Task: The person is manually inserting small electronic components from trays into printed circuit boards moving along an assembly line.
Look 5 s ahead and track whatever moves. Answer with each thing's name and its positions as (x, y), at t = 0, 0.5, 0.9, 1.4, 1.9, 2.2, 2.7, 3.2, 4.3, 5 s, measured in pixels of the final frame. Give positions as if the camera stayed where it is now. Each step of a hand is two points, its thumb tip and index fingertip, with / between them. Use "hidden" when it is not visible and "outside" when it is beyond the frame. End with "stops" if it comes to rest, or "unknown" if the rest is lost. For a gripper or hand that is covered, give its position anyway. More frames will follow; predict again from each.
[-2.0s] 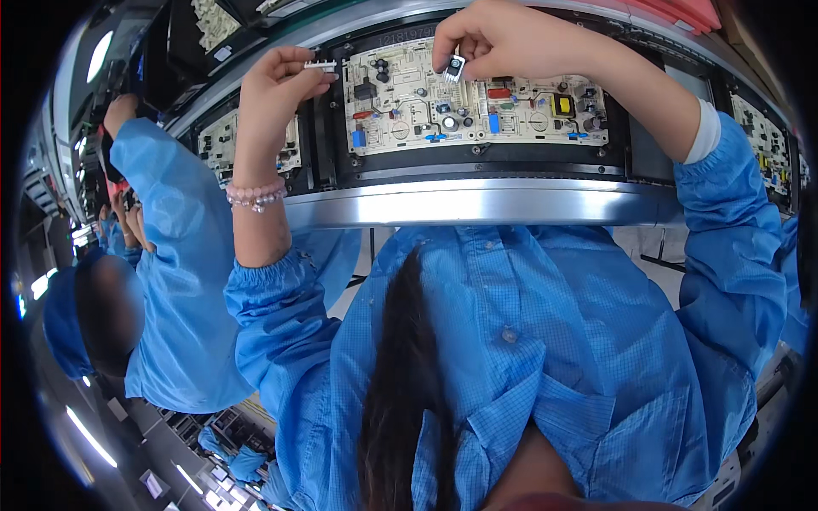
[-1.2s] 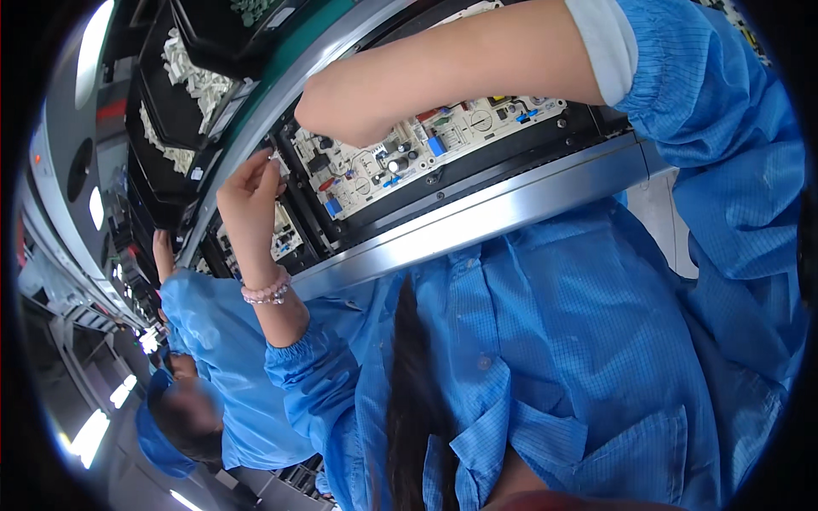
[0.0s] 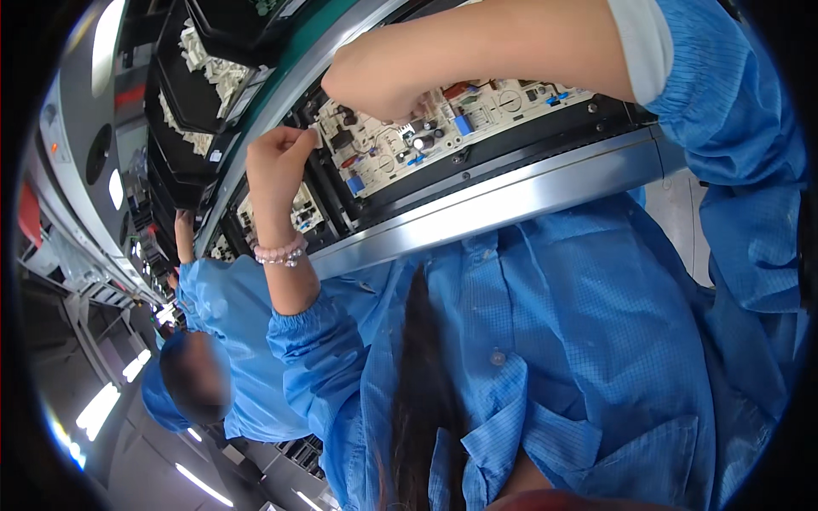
small green disc component: hidden hidden hidden hidden hidden hidden hidden hidden (355, 110) (368, 125)
yellow and black transformer: hidden hidden hidden hidden hidden hidden hidden hidden (463, 7) (415, 106)
left hand: (310, 133)/(305, 142) (317, 141)/(310, 153) (321, 138)/(315, 148) (291, 115)/(285, 136) (245, 34)/(248, 16) (261, 11)/(260, 7) (245, 35)/(250, 22) (254, 96)/(260, 89) (335, 134)/(337, 117) (343, 153)/(347, 138)
right hand: (406, 99)/(401, 100) (386, 100)/(386, 100) (371, 90)/(370, 91) (387, 96)/(386, 96) (416, 99)/(407, 92) outside unknown

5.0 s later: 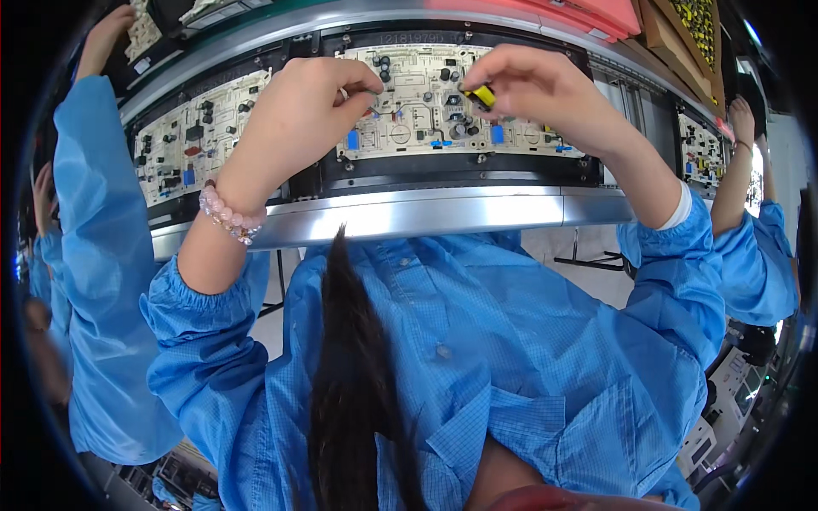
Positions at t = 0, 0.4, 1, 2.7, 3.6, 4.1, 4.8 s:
small green disc component: (382, 92) (344, 101) hidden hidden (364, 98) stops
yellow and black transformer: (481, 97) (433, 110) (426, 114) (439, 118) stops
left hand: (365, 100)/(371, 90) (337, 106)/(339, 94) (339, 112)/(341, 102) (373, 116)/(380, 95) (163, 1)/outside (180, 2)/outside (160, 43)/(155, 32)
right hand: (492, 113)/(467, 88) (448, 119)/(418, 109) (459, 118)/(435, 104) outside outside outside outside

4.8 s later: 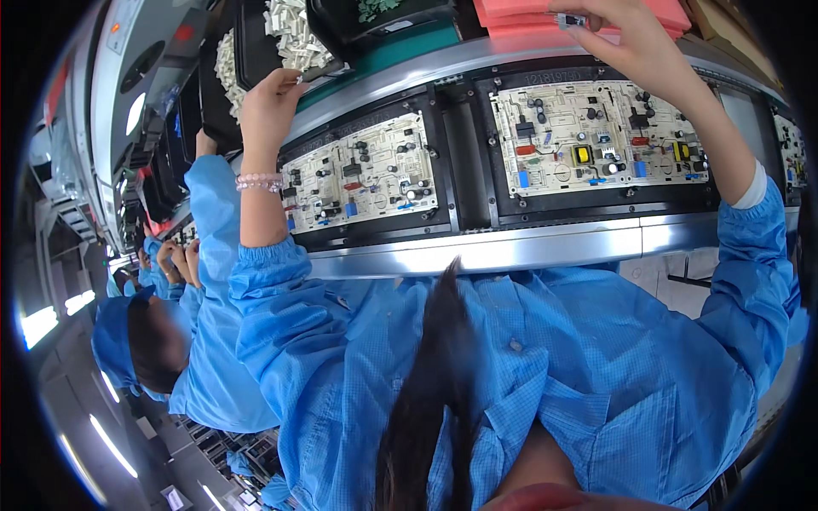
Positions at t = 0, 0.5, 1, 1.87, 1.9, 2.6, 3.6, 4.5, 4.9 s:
small white connector: (299, 79) (317, 160) (290, 181) (320, 168) (320, 169) (312, 176) (312, 168) hidden hidden
black component with silver heatsink: (571, 20) (543, 47) (534, 52) (394, 161) (392, 163) hidden hidden hidden (409, 178)
left hand: (306, 88)/(297, 78) (311, 165)/(315, 151) (291, 188)/(291, 180) (314, 171)/(314, 155) (313, 172)/(314, 157) (309, 182)/(308, 168) (309, 172)/(308, 162) (330, 169)/(321, 175) (335, 165)/(329, 168)
right hand: (574, 33)/(565, 15) (556, 57)/(534, 33) (551, 61)/(533, 37) (410, 155)/(395, 151) (409, 153)/(397, 151) (392, 159)/(389, 159) (401, 156)/(400, 155) (411, 159)/(407, 161) (393, 121)/(401, 117)

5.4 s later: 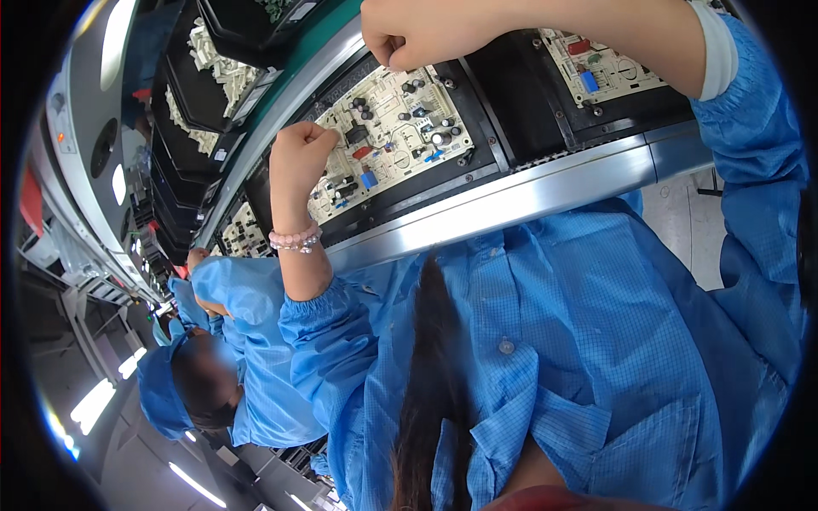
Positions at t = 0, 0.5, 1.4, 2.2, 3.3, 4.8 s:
small green disc component: hidden hidden hidden (259, 106) (290, 154) (337, 164)
yellow and black transformer: hidden hidden hidden hidden (390, 22) (418, 126)
left hand: (332, 137)/(326, 144) (342, 131)/(332, 135) (291, 31)/(285, 21) (257, 115)/(253, 104) (292, 167)/(289, 157) (338, 172)/(329, 163)
right hand: (414, 46)/(418, 46) outside outside unknown

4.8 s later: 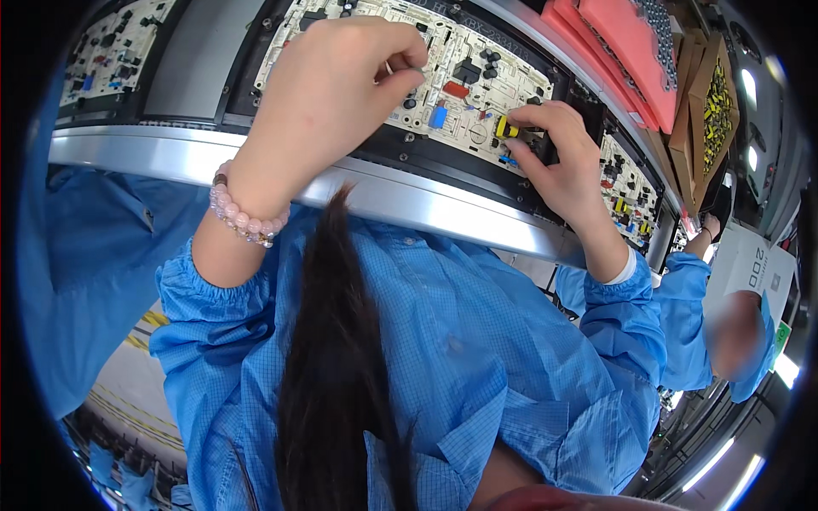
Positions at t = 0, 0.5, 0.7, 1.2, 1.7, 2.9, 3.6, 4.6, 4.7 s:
yellow and black transformer: (509, 128) (534, 140) stops
left hand: (406, 75)/(412, 57) (445, 89)/(456, 87) (452, 90)/(462, 93) (451, 100)/(462, 101) (463, 102)/(488, 97) outside outside outside/(282, 1) outside
right hand: (516, 140)/(515, 118) (562, 127)/(568, 96) (618, 145)/(656, 137) (646, 185)/(665, 167) (653, 174)/(672, 157) outside (524, 377)/(576, 410) (521, 175)/(529, 133) (520, 171)/(528, 129)

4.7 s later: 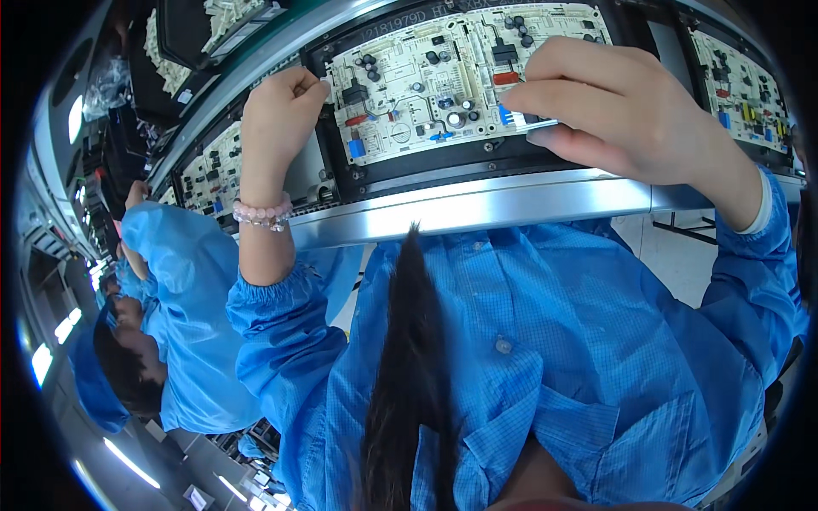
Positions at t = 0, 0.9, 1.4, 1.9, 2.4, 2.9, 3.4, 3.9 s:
black component with silver heatsink: (534, 120) (464, 58) (463, 90) (463, 82) (474, 88) (475, 89) (489, 85) (504, 77)
left hand: (322, 85)/(313, 96) (329, 90)/(305, 98) outside outside outside outside outside outside
right hand: (558, 134)/(517, 100) (478, 64)/(456, 58) (458, 76)/(446, 65) (468, 78)/(459, 71) (475, 81)/(463, 74) (477, 79)/(461, 73) (490, 72)/(472, 67) (503, 62)/(492, 61)

